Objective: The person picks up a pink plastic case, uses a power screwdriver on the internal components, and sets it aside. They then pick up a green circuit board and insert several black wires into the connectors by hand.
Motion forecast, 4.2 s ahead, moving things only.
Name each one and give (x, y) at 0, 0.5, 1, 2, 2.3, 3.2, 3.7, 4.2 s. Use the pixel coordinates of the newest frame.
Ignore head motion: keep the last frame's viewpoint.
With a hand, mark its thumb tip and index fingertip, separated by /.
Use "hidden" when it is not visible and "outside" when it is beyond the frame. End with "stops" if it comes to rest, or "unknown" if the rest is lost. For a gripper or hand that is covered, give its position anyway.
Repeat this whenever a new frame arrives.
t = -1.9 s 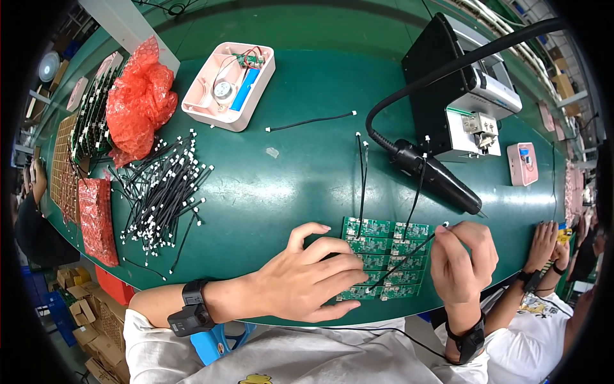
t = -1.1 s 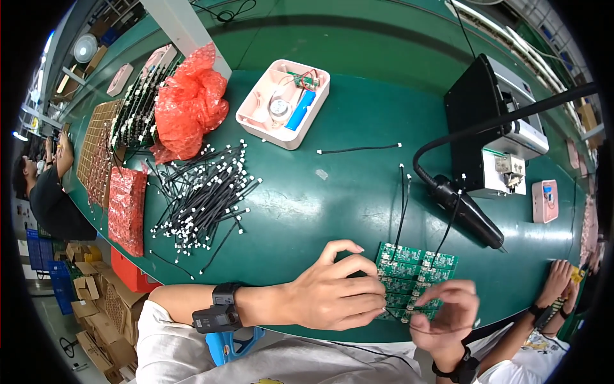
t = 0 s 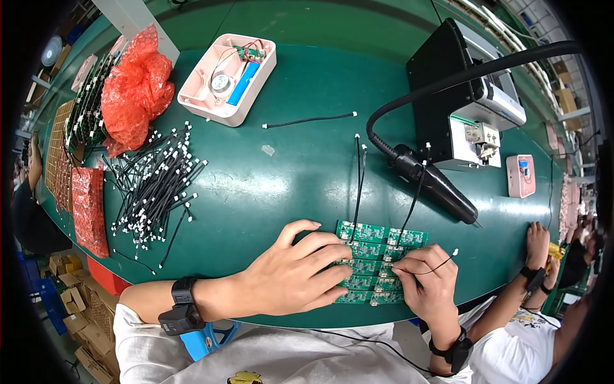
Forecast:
black wire with white connectors: (426, 272) (421, 280) (416, 245) (399, 213) (392, 209) stops
black wire with white connectors: (310, 119) (310, 119) (310, 119) (305, 144) (332, 242) (402, 288) (381, 286) (344, 233)
left hand: (340, 292)/(343, 274) (339, 293)/(344, 274) (333, 273)/(339, 252) (265, 161)/(273, 151) (295, 241)/(298, 240) (336, 284)/(339, 265) (335, 282)/(339, 251) (318, 282)/(326, 254)
right hand: (396, 270)/(400, 268) (395, 272)/(399, 269) (394, 271)/(400, 267) (390, 242)/(403, 231) (381, 217)/(383, 200) (355, 276)/(356, 269) (357, 263)/(357, 259) (344, 255)/(355, 252)

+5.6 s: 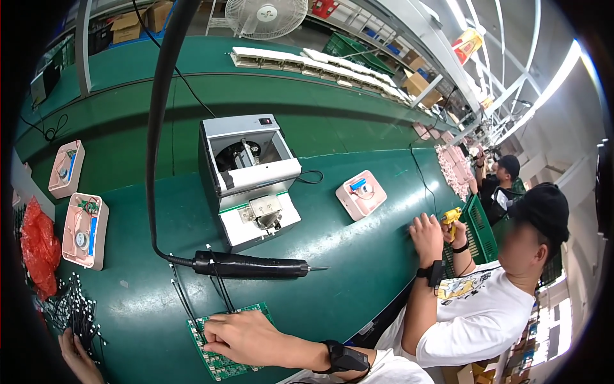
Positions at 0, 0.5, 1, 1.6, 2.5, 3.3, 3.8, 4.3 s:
black wire with white connectors: hidden hidden hidden (201, 328) (297, 357) (286, 345) (245, 311) (246, 314)
black wire with white connectors: hidden hidden hidden (196, 326) (58, 161) (50, 189) (45, 212) (130, 294)
pink plastic case with blue battery: (66, 169) (66, 169) (66, 169) (66, 169) (101, 152) (90, 158) (72, 231) (74, 238)
right hand: (206, 345)/(219, 340) (208, 346)/(221, 340) (207, 349)/(214, 340) (221, 339)/(213, 328) (264, 348)/(262, 347) (270, 347)/(266, 343) (264, 342)/(271, 329) (264, 350)/(264, 332)

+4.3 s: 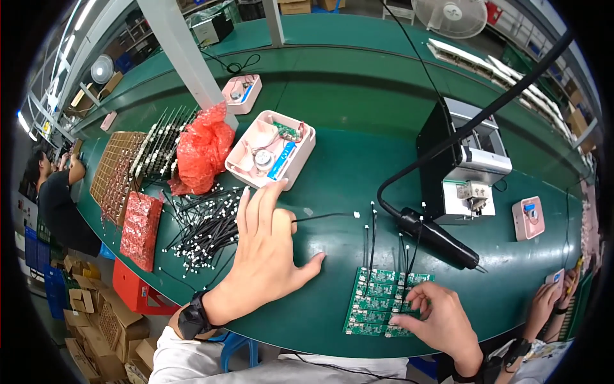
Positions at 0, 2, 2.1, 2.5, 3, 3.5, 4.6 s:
black wire with white connectors: (405, 280) (400, 262) stops
black wire with white connectors: (317, 217) (364, 272) (365, 272) (361, 263) stops
black wire with white connectors: hidden hidden hidden hidden (231, 210) (268, 241) (427, 347)
black wire with white connectors: hidden hidden hidden hidden hidden (246, 247) (324, 286)
left hand: (311, 251)/(289, 222) (331, 270)/(324, 234) (313, 255)/(304, 221) (230, 232)/(226, 225) (221, 205)/(221, 201) (258, 243)/(257, 239) (354, 297)/(355, 293)
right hand: (399, 319)/(411, 302) (377, 313)/(388, 306) (376, 313)/(387, 306) (369, 312)/(381, 304) (362, 298)/(369, 283) (365, 297)/(364, 283) (399, 334)/(402, 329)

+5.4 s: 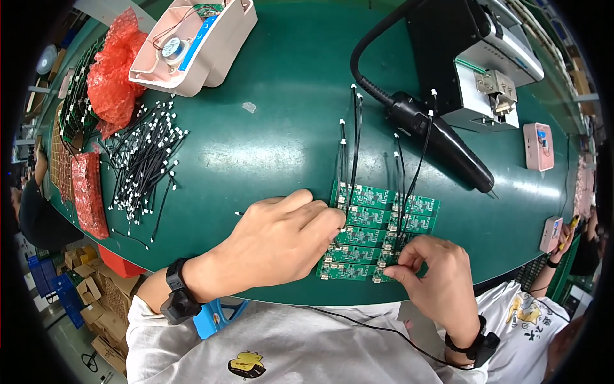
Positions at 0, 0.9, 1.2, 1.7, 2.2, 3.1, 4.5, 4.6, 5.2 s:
black wire with white connectors: (401, 230) (411, 214) (411, 214) (411, 214) (411, 214) hidden hidden hidden hidden
black wire with white connectors: (283, 221) (302, 241) (336, 252) (367, 313) (371, 305) (349, 258) hidden hidden hidden
pink plastic case with blue battery: (187, 43) (187, 43) (187, 43) (187, 43) (187, 43) (187, 43) (187, 43) (194, 31) (274, 93)
left hand: (326, 231)/(329, 226) (331, 265)/(357, 251) (335, 291)/(346, 255) (332, 267)/(351, 182) (335, 284)/(376, 202) (331, 272)/(377, 211) (159, 81)/(100, 51) (203, 60)/(140, 22) (281, 150)/(222, 50)
right hand: (393, 271)/(407, 266) (361, 268)/(361, 263) (360, 271)/(359, 267) (355, 276)/(350, 274) (349, 278)/(349, 273) (350, 276)/(359, 269) (493, 57)/(490, 57) (495, 54)/(489, 54) (508, 11)/(508, 24)

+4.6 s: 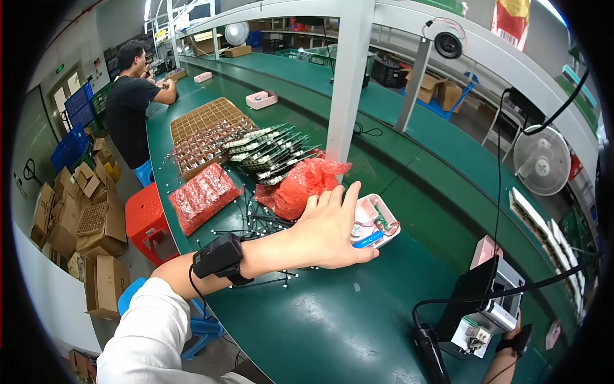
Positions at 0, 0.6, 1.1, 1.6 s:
pink plastic case with blue battery: (369, 225) (374, 288) (383, 291) (373, 290)
pink plastic case with blue battery: (485, 252) (533, 255) (454, 380) (371, 354)
left hand: (362, 247)/(352, 183) (361, 318)/(376, 253) (381, 320)/(388, 265) (380, 257)/(372, 207)
right hand: (511, 304)/(508, 303) (536, 270)/(532, 281) outside outside/(408, 382)

